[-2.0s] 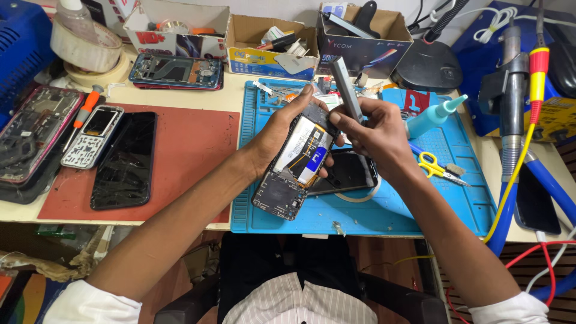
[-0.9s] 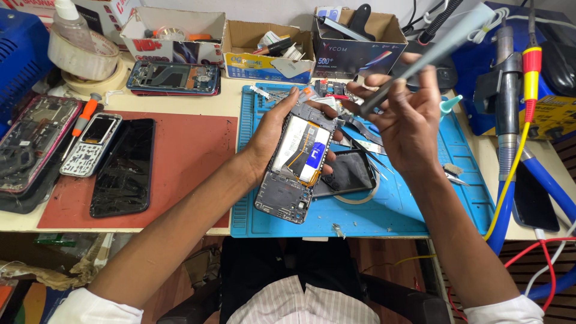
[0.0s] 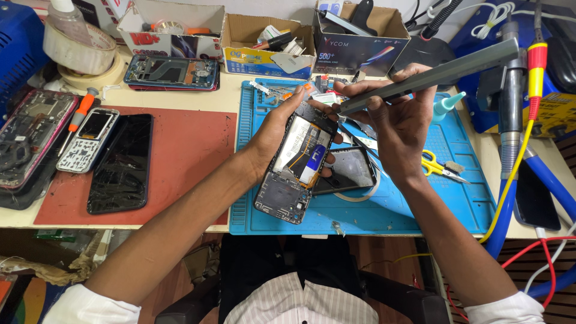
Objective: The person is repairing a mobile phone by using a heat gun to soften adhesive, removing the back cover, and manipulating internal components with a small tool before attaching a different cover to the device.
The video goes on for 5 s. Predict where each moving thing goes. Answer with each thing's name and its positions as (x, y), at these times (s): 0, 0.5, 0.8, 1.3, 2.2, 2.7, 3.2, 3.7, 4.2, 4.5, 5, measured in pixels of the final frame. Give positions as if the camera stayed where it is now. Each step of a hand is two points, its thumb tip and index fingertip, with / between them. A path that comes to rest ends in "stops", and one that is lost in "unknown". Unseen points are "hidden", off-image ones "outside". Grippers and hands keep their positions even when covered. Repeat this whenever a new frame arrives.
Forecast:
opened smartphone with exposed battery: (296, 163) (295, 164) (294, 164) (294, 164) (295, 166) (295, 167) (288, 152) (277, 140) stops
grey pen-shaped screwdriver: (419, 82) (416, 91) (411, 98) (409, 98) (413, 98) (412, 99) (425, 82) (344, 142) (340, 132) (335, 148) (332, 153)
left hand: (298, 83)/(336, 114) (301, 85)/(330, 115) (300, 86)/(329, 116) (300, 86)/(327, 117) (299, 85)/(329, 120) (300, 85)/(327, 121) (294, 74)/(330, 108) (276, 64)/(314, 93) stops
right hand: (371, 95)/(395, 82) (366, 103)/(388, 92) (361, 107)/(380, 95) (359, 107)/(379, 94) (362, 109)/(377, 97) (357, 109)/(371, 97) (376, 94)/(390, 83) (343, 157)/(335, 130) (347, 152)/(339, 138) (345, 172)/(341, 153) (346, 173)/(350, 156)

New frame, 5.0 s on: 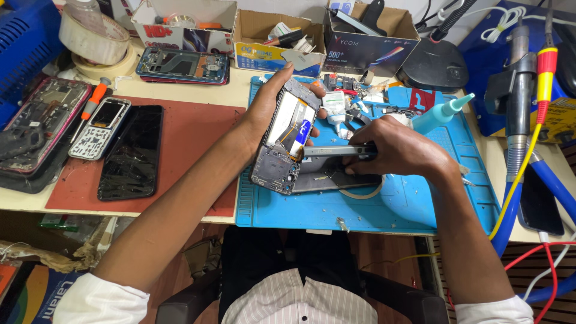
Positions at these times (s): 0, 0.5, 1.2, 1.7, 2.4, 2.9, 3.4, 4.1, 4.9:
opened smartphone with exposed battery: (286, 136) (287, 136) (288, 135) (288, 138) (289, 135) (290, 134) (296, 143) (299, 148) (298, 151)
grey pen-shaped screwdriver: (339, 151) (342, 152) (337, 155) (335, 144) (329, 156) (337, 150) (350, 88) (351, 95) (348, 101)
left hand: (288, 62)/(323, 93) (286, 62)/(321, 93) (286, 64)/(321, 93) (289, 62)/(325, 93) (288, 63)/(322, 92) (282, 61)/(322, 87) (294, 66)/(338, 92) (300, 72)/(337, 99) (302, 72)/(335, 102)
right hand: (353, 172)/(357, 155) (355, 168)/(360, 155) (347, 169)/(341, 153) (346, 166)/(342, 148) (343, 175)/(347, 160) (359, 167)/(351, 149) (341, 114)/(340, 109) (335, 122)/(335, 112) (335, 124)/(334, 112)

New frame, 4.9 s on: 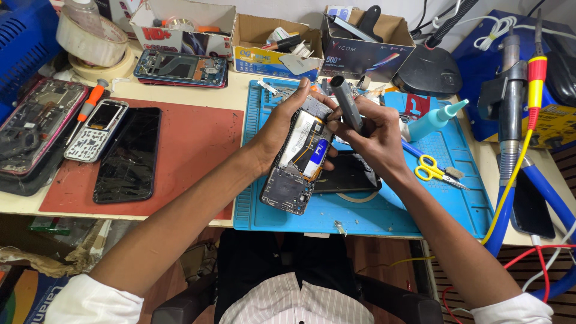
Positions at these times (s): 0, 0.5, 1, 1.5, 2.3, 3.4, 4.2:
grey pen-shaped screwdriver: (347, 106) (361, 103) (350, 108) (344, 116) (355, 106) (354, 101) (443, 75)
left hand: (303, 77)/(335, 107) (303, 79)/(337, 109) (304, 82)/(335, 113) (308, 83)/(340, 113) (305, 81)/(337, 112) (326, 134)/(334, 115) (331, 125)/(331, 99)
right hand: (334, 129)/(333, 117) (338, 129)/(338, 122) (337, 134)/(335, 122) (335, 131)/(339, 124) (337, 131)/(339, 123) (339, 137)/(336, 126) (415, 89)/(419, 71)

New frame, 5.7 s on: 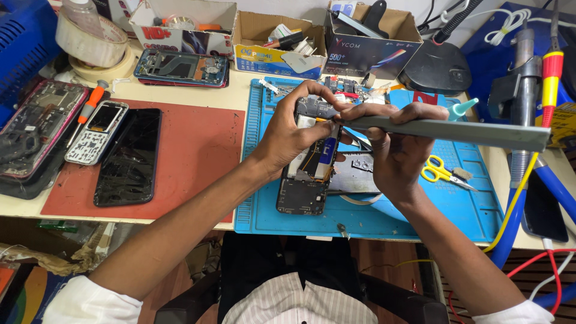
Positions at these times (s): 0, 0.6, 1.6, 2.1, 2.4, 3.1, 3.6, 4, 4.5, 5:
opened smartphone with exposed battery: (310, 157) (308, 158) (308, 159) (309, 158) (308, 158) (305, 151) (289, 143) (284, 136) (286, 139) (286, 141)
grey pen-shaped screwdriver: (436, 131) (427, 127) (428, 120) (429, 120) (427, 120) (429, 98) (356, 125) (353, 135) (356, 142) (356, 142)
small black camera cover: (362, 166) (362, 166) (362, 166) (362, 166) (362, 166) (362, 166) (362, 166) (362, 166) (334, 174) (332, 182)
left hand: (332, 130)/(332, 106) (335, 130)/(331, 105) (335, 130)/(335, 108) (336, 129)/(333, 106) (334, 129)/(333, 105) (327, 120)/(326, 99) (297, 76)/(312, 90) (290, 71)/(305, 86) (295, 74)/(310, 92) (295, 75)/(312, 93)
right hand: (373, 127)/(400, 120) (365, 120)/(388, 114) (370, 116)/(387, 112) (363, 121)/(386, 111) (361, 120)/(384, 110) (366, 105)/(383, 93) (382, 143)/(378, 123) (374, 137)/(368, 121) (340, 172)/(332, 164) (339, 181)/(330, 178)

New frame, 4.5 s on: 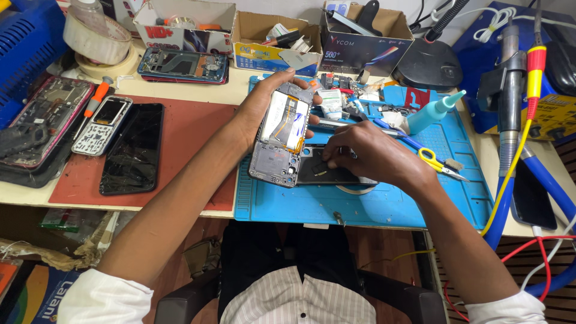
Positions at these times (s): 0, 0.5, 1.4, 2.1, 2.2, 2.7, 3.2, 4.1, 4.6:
opened smartphone with exposed battery: (283, 133) (282, 135) (283, 141) (287, 127) (287, 125) (289, 98) (305, 139) (322, 141) (324, 142)
small black camera cover: (328, 164) (325, 170) (353, 150) (345, 142) (345, 146) hidden hidden (345, 95) (322, 105)
left hand: (289, 69)/(305, 87) (290, 70)/(307, 87) (297, 77)/(309, 96) (277, 64)/(300, 75) (270, 64)/(297, 71) (234, 52)/(257, 34) (271, 44)/(340, 77) (307, 84)/(342, 85) (302, 81)/(342, 82)
right hand: (335, 164)/(327, 157) (335, 173)/(326, 171) (361, 150)/(354, 141) (351, 152)/(349, 137) (351, 154)/(343, 130) (339, 109)/(324, 121) (364, 127)/(351, 116) (345, 102)/(357, 92) (327, 122)/(330, 105)

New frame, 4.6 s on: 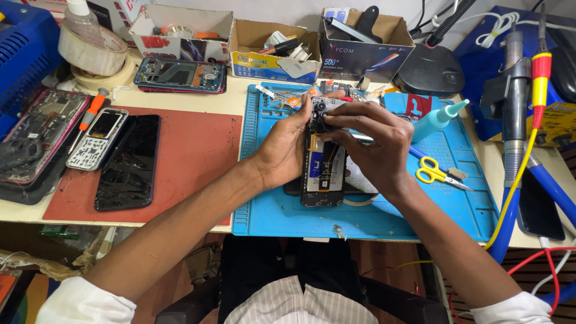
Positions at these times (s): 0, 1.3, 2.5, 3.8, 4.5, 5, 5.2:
opened smartphone with exposed battery: (324, 152) (322, 155) (333, 154) (292, 130) (262, 151) (262, 158) (261, 160)
small black camera cover: (321, 119) (317, 123) (328, 112) (288, 86) (263, 108) hidden hidden
tiny metal strip: (319, 186) (319, 186) (319, 186) (319, 186) (319, 186) (335, 151) (331, 142)
left hand: (301, 92)/(342, 93) (318, 97)/(337, 104) (329, 125)/(342, 107) (289, 94)/(295, 91) (269, 120)/(276, 107) (276, 125)/(263, 109) (279, 128)/(263, 115)
right hand: (327, 133)/(329, 117) (324, 132)/(324, 124) (345, 110)/(341, 103) (351, 100)/(342, 98) (338, 184)/(331, 173) (338, 148)/(334, 140) (337, 140)/(328, 131)

